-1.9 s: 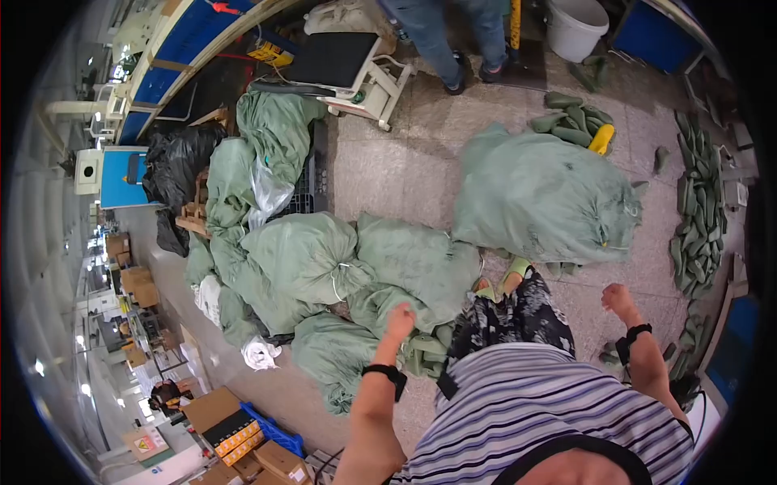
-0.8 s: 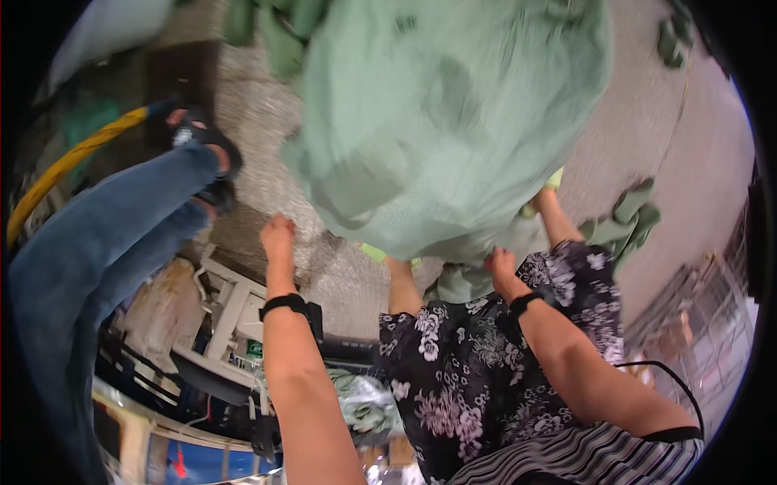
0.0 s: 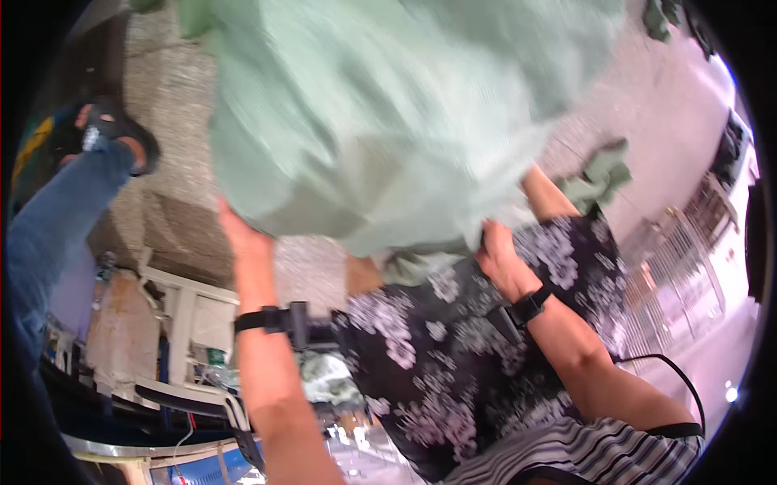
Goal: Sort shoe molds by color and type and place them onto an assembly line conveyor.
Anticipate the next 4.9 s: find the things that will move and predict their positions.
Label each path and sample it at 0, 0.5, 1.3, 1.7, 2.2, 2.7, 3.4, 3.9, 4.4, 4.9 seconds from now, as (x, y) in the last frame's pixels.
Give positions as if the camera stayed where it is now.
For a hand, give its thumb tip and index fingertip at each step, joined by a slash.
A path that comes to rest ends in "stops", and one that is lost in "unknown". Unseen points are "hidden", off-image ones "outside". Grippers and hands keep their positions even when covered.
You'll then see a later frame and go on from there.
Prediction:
green woven sack: (401, 121) (375, 84) hidden hidden hidden hidden hidden hidden hidden hidden
left hand: (221, 185)/(237, 167) (216, 133)/(216, 117) (298, 280)/(278, 242) outside unknown
right hand: (484, 213)/(477, 204) (525, 142)/(505, 140) (656, 279)/(634, 267) unknown

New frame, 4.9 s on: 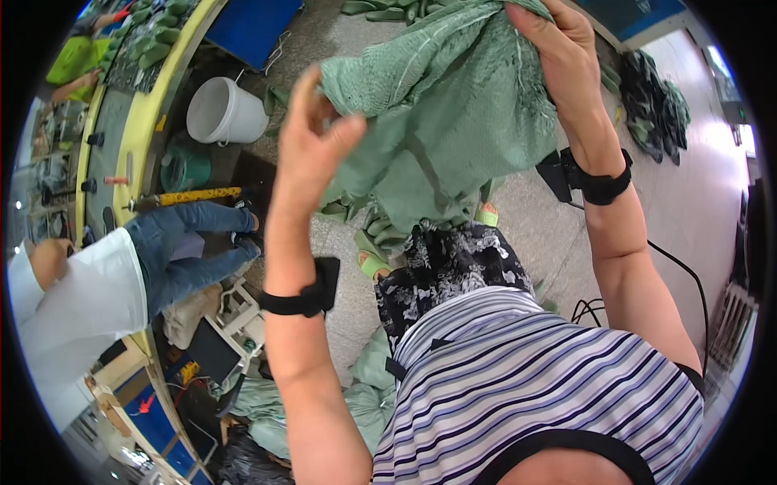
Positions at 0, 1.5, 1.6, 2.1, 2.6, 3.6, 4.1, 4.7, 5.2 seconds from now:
green woven sack: (443, 115) (608, 282) (606, 305) (620, 341) (651, 283) (687, 94) (668, 83) (668, 83) hidden
left hand: (366, 123)/(317, 73) (609, 209)/(603, 206) (567, 164)/(563, 166) (543, 143)/(539, 144) (588, 130)/(583, 129) (634, 253)/(630, 253) (599, 206)/(595, 206) (566, 157)/(563, 157) (510, 99)/(508, 101)
right hand: (510, 8)/(499, 12) (639, 306)/(635, 298) (630, 331)/(627, 323) (629, 352)/(627, 349) (671, 292)/(670, 293) (714, 120)/(709, 123) (675, 178)/(672, 179) (654, 80)/(654, 84) outside

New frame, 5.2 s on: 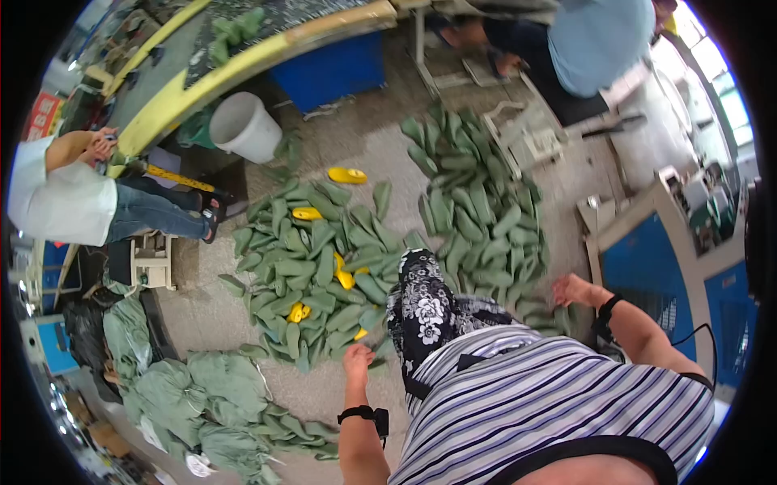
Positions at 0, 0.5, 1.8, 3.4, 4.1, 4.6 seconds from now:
green shoe mold: hidden (208, 52) (212, 34) (154, 74) (155, 62) (155, 62)
green shoe mold: hidden (215, 32) (215, 32) (150, 95) (144, 90) (144, 90)
pair of green shoe molds: hidden (233, 26) (238, 13) (188, 60) (169, 75) (169, 75)
left hand: (363, 350)/(364, 347) (360, 294)/(360, 295) (219, 68)/(209, 73) (168, 111)/(158, 111) (249, 69)/(237, 76) outside
right hand: (556, 296)/(552, 296) (474, 158)/(472, 163) (265, 21)/(240, 17) (210, 64)/(188, 62) (256, 8)/(243, 1) outside

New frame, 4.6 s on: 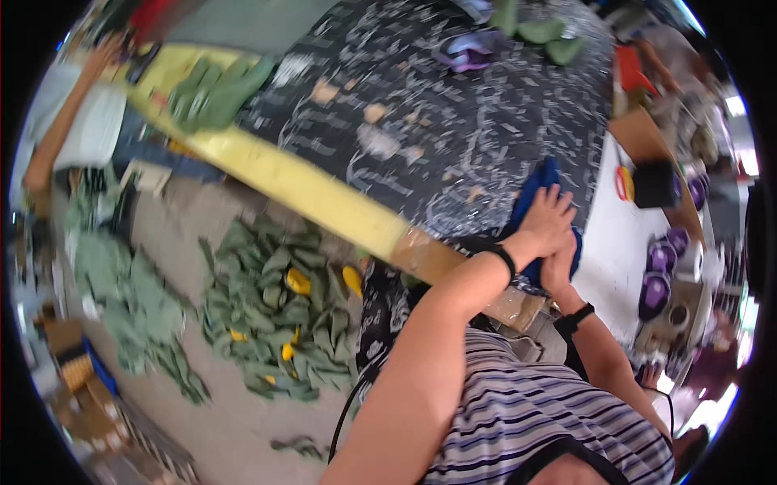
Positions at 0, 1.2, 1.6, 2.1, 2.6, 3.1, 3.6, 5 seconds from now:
yellow shoe mold: (352, 281) (352, 281) (351, 293) (360, 300) (353, 323) (352, 326) (352, 336) (354, 352)
green shoe mold: hidden (337, 193) (337, 193) (337, 193) (337, 193) (337, 193) (337, 193) (338, 239)
left hand: (566, 231)/(567, 205) (334, 344)/(329, 339) (350, 310)/(345, 305) (353, 316)/(350, 317) (348, 331)/(347, 333) (348, 333)/(348, 336) (351, 340)/(352, 341) (356, 356)/(358, 356)
right hand: (542, 241)/(552, 217) (357, 322)/(360, 318) (347, 286)/(348, 283) (309, 283)/(299, 282) (282, 263)/(271, 260) (308, 255)/(306, 245) (332, 257)/(330, 248) (337, 243)/(342, 229)

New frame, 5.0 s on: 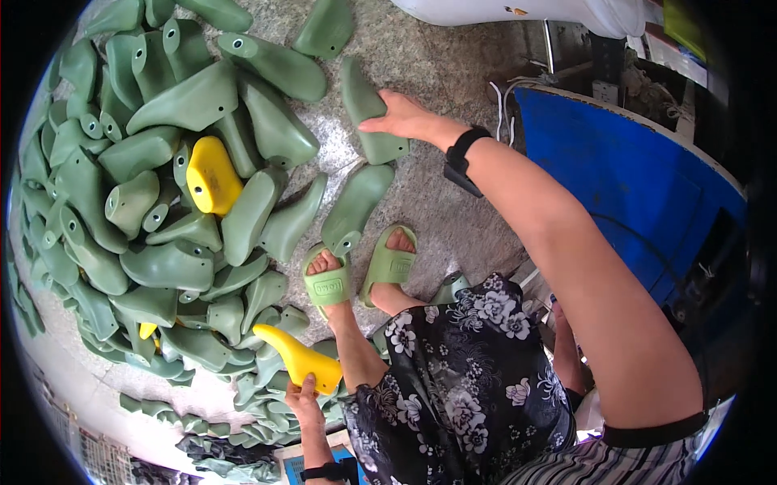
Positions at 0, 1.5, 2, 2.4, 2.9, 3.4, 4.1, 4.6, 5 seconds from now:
yellow shoe mold: (300, 359) (310, 392) (307, 390) (327, 392) (283, 455) hidden hidden hidden hidden
green shoe mold: (369, 112) (343, 127) (343, 127) (343, 127) (343, 127) (343, 127) (343, 127) (343, 127) hidden
green shoe mold: (146, 303) (146, 303) (146, 303) (134, 302) (246, 476) hidden (738, 337) (731, 335) (731, 335)
left hand: (310, 376)/(308, 370) (327, 406)/(326, 401) (322, 408)/(323, 402) (336, 411)/(340, 406) outside/(299, 475) unknown
right hand: (366, 121)/(383, 97) (270, 147)/(281, 139) (176, 281)/(157, 249) (177, 305)/(141, 283) outside/(262, 458) unknown

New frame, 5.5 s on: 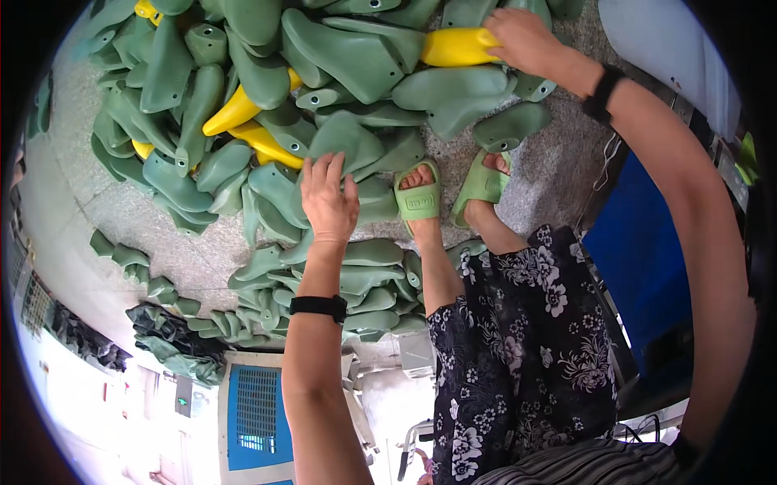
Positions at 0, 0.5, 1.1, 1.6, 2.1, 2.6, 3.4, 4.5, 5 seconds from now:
yellow shoe mold: (461, 47) (472, 62) (706, 400) hidden hidden hidden hidden hidden hidden
yellow shoe mold: (237, 110) (237, 110) (237, 110) (237, 110) (237, 110) (237, 110) (237, 110) (383, 227) (409, 133)
left hand: (334, 172)/(319, 154) (292, 134)/(274, 154) outside unknown
right hand: (497, 45)/(491, 23) (506, 81)/(518, 66) (685, 392)/(686, 361) unknown

